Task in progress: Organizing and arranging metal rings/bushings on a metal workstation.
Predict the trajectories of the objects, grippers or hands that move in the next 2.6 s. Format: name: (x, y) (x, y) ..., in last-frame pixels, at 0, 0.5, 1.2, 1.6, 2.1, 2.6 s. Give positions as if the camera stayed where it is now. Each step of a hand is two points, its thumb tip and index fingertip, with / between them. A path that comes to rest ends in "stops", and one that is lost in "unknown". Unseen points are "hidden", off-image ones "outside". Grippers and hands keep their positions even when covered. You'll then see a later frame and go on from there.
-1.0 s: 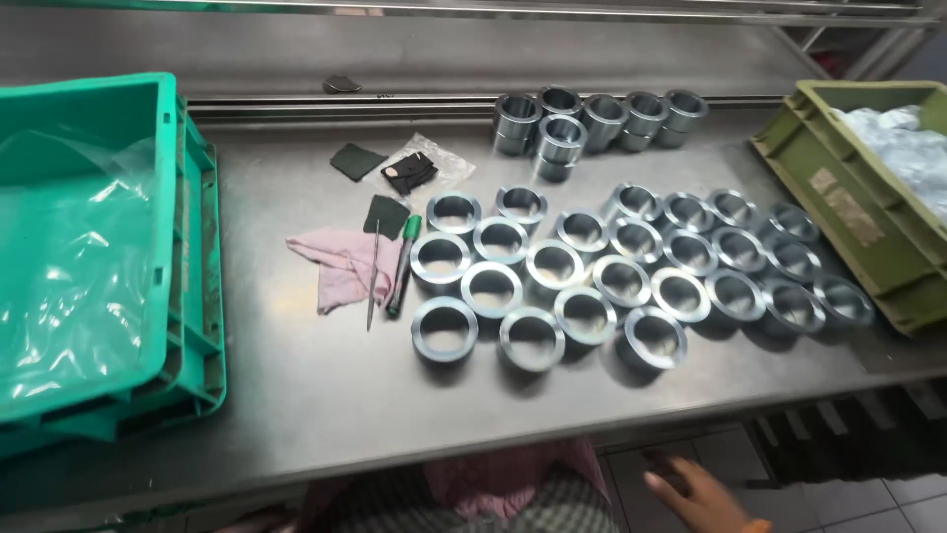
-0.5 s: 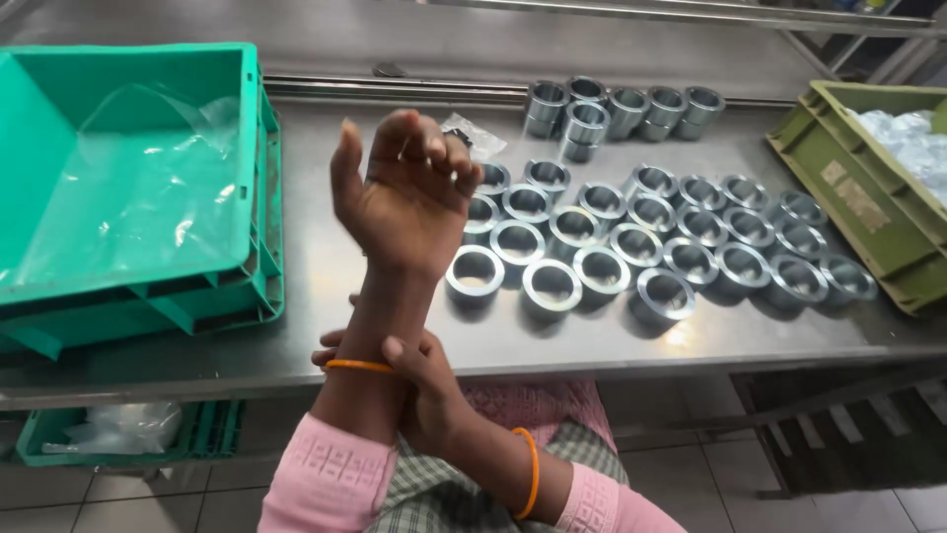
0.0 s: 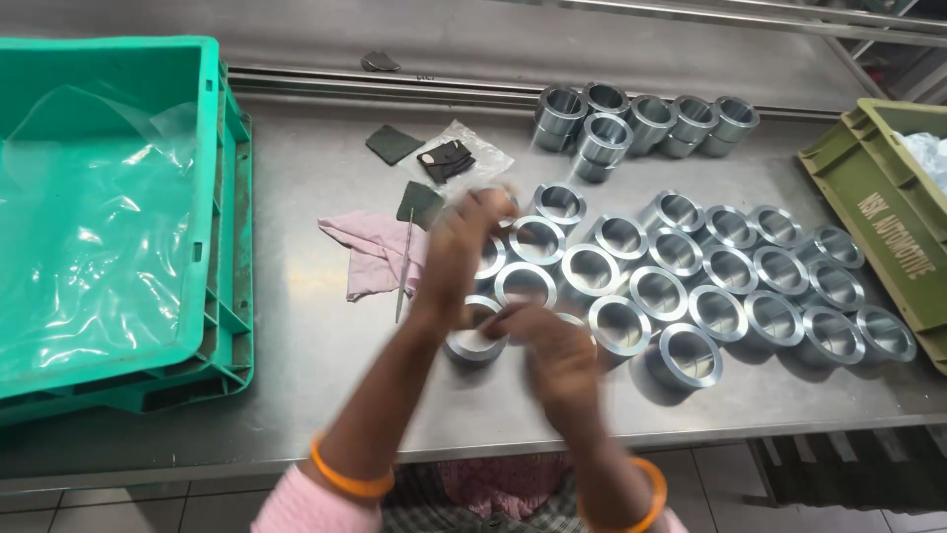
shiny steel ring bushing: (475, 329) (475, 329) (441, 279) (434, 206) (440, 241) (436, 234)
left hand: (492, 206)/(514, 204) (645, 403)/(658, 365) (465, 336)/(456, 324) (450, 276)/(447, 266) (449, 339)/(449, 312) (452, 328)/(448, 306)
right hand: (513, 340)/(497, 339) (678, 115)/(644, 119) (470, 233)/(477, 200) (478, 238)/(468, 231) (455, 296)/(449, 270) (446, 309)/(436, 307)

